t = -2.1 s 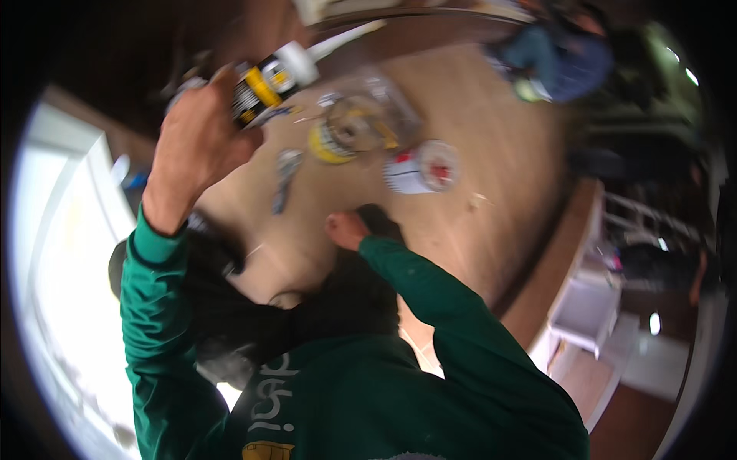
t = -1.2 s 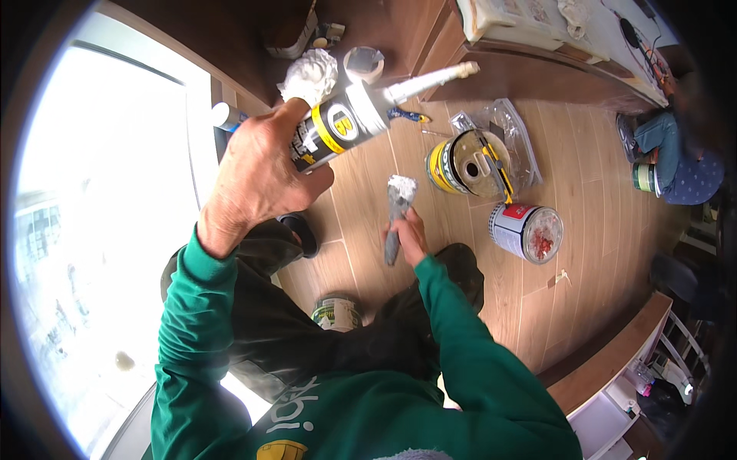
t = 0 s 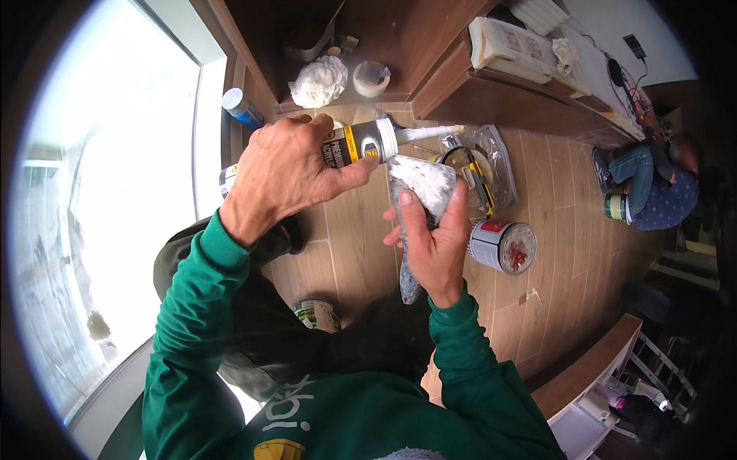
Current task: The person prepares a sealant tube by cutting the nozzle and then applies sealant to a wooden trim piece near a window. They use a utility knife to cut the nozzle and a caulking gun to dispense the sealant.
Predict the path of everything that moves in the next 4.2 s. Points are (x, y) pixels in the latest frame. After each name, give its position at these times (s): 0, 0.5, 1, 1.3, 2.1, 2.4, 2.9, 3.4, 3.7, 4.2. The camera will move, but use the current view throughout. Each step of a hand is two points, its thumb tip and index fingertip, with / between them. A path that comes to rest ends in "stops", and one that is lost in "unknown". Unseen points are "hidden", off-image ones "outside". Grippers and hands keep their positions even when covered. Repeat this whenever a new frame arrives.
sealant tube with white nozzle: (327, 152) (345, 198) (354, 215) (356, 217) (355, 220) (353, 221) (353, 219) (355, 222) (352, 224) (356, 213)
gray putty knife with white residue: (417, 215) (401, 195) (376, 171) (359, 158) (351, 140) (353, 139) (358, 138) (359, 140) (370, 150) (389, 167)
left hand: (371, 167)/(316, 148) (342, 212)/(336, 195) (350, 225)/(349, 212) (353, 226)/(351, 214) (353, 225)/(353, 214) (355, 227)/(355, 215) (349, 228)/(348, 221) (350, 231)/(348, 224) (351, 232)/(348, 224) (346, 227)/(343, 223)
right hand: (406, 193)/(416, 176) (377, 208)/(385, 194) (377, 220)/(384, 210) (376, 223)/(383, 211) (375, 223)/(381, 213) (376, 217)/(379, 209) (375, 225)/(382, 217) (374, 227)/(379, 216) (373, 221)/(375, 216) (384, 213)/(386, 207)

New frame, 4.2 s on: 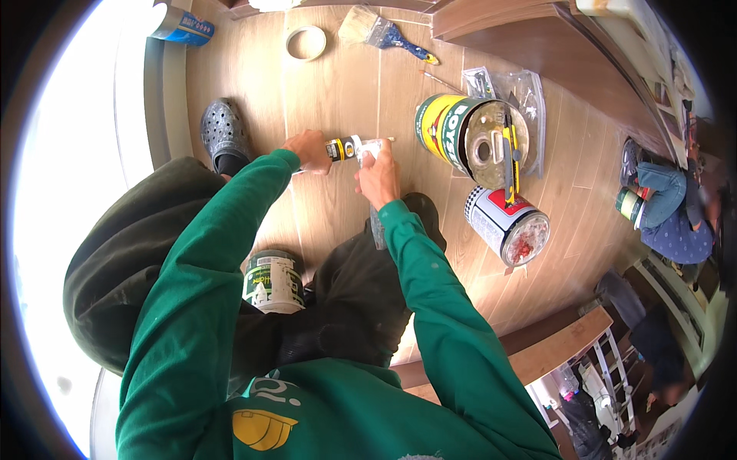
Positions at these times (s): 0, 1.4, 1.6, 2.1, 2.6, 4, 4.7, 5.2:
gray putty knife with white residue: (370, 172) hidden hidden hidden (363, 163) (357, 156) stops
right hand: (367, 155)/(372, 147) (351, 157)/(361, 141) (351, 163)/(362, 146) (348, 156)/(356, 148) (361, 175)/(369, 171) (364, 166)/(369, 159) (362, 165)/(372, 149) (356, 172)/(369, 150)

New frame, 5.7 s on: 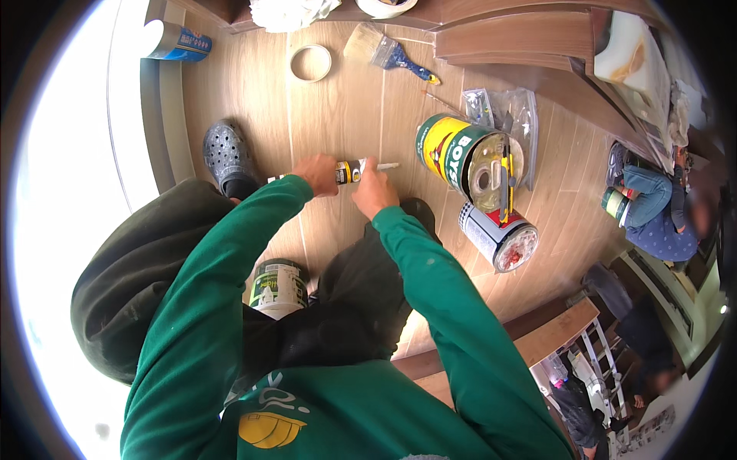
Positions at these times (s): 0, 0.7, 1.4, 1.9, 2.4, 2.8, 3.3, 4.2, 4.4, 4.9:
sealant tube with white nozzle: (334, 174) (335, 181) (331, 179) (330, 176) (321, 155) (319, 151) (365, 225) (464, 328) (423, 327) (385, 332)
gray putty knife with white residue: (363, 169) hidden hidden (363, 179) (365, 183) (366, 186) (368, 190) (399, 283) (399, 283) hidden
left hand: (329, 190)/(324, 182) (330, 195)/(326, 184) (325, 193)/(324, 175) (321, 189)/(319, 174) (320, 175)/(314, 160) (312, 161)/(309, 142) (382, 255)/(375, 224) (339, 324)/(415, 363) (309, 262)/(355, 246) (322, 279)/(328, 273)
right hand: (360, 190)/(368, 171) (357, 182)/(366, 167) (356, 181)/(362, 174) (364, 187)/(369, 177) (353, 173)/(360, 153) (354, 163)/(356, 148) (389, 172)/(385, 165) (447, 334)/(486, 284) (426, 369)/(461, 310) (384, 366)/(394, 333)

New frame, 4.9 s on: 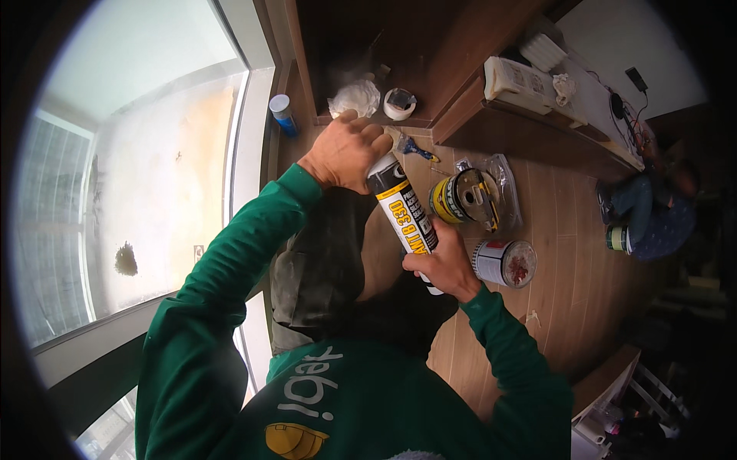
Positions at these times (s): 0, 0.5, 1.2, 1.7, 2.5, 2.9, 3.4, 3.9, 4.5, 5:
sealant tube with white nozzle: (405, 214) (429, 209) (430, 237) (444, 217) (418, 177) (427, 183) (443, 193) (439, 202) (438, 205) (387, 190)
left hand: (375, 175)/(380, 151) (362, 136)/(371, 91) (440, 107)/(407, 122) (426, 175)/(446, 170) (392, 131)/(424, 146) (402, 130)/(438, 159) (413, 138)/(445, 165) (414, 138)/(451, 172) (406, 139)/(442, 166) (414, 165)/(406, 171)
right hand: (408, 259)/(413, 238) (423, 251)/(436, 230) (412, 270)/(439, 251) (420, 252)/(442, 228) (404, 251)/(465, 178) (419, 243)/(481, 177) (444, 246)/(494, 191) (444, 251)/(493, 195) (445, 253)/(478, 201) (403, 242)/(411, 236)

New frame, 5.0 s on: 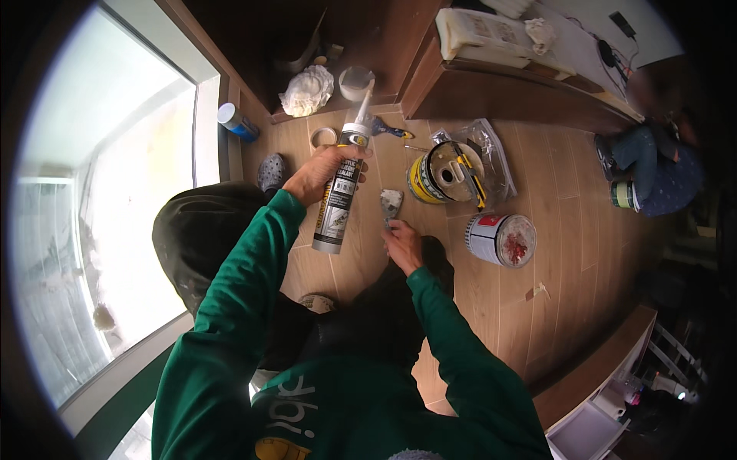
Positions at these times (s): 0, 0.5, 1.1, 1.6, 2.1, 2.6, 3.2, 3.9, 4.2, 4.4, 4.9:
sealant tube with white nozzle: (342, 184) (331, 204) (332, 204) (332, 205) (334, 206) (338, 211) stops
gray putty knife with white residue: (390, 215) (392, 217) (374, 207) (372, 202) (361, 192) (359, 193) (358, 195) (360, 196) (362, 196) (361, 195) hidden
left hand: (367, 151)/(362, 157) (345, 201)/(340, 193) (348, 207)/(342, 193) (349, 209)/(342, 194) (347, 202)/(343, 197) (351, 207)/(346, 200) (344, 220)/(340, 216) (354, 218)/(347, 213) stops
right hand: (382, 230)/(392, 221) (384, 223)/(397, 217) (369, 202)/(376, 195) (369, 199)/(375, 188) (363, 198)/(366, 187) (362, 202)/(364, 190) (359, 205)/(361, 191) (354, 203)/(356, 197) (366, 205)/(367, 194) (366, 205)/(367, 192) (359, 206)/(360, 190)

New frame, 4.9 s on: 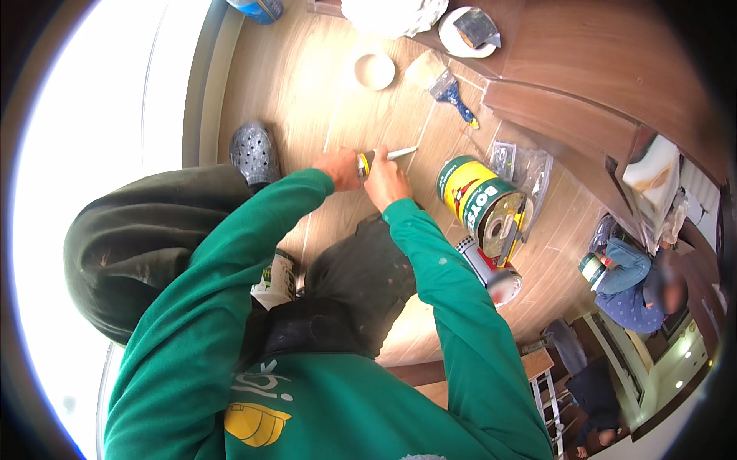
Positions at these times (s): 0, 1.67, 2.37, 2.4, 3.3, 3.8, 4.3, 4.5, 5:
right hand: (372, 178)/(381, 157) (374, 181)/(384, 161) (374, 188)/(384, 166) (374, 188)/(384, 166) (378, 177)/(386, 171) (379, 177)/(387, 169) (376, 179)/(385, 161) (373, 174)/(382, 158) (382, 164)/(388, 148)

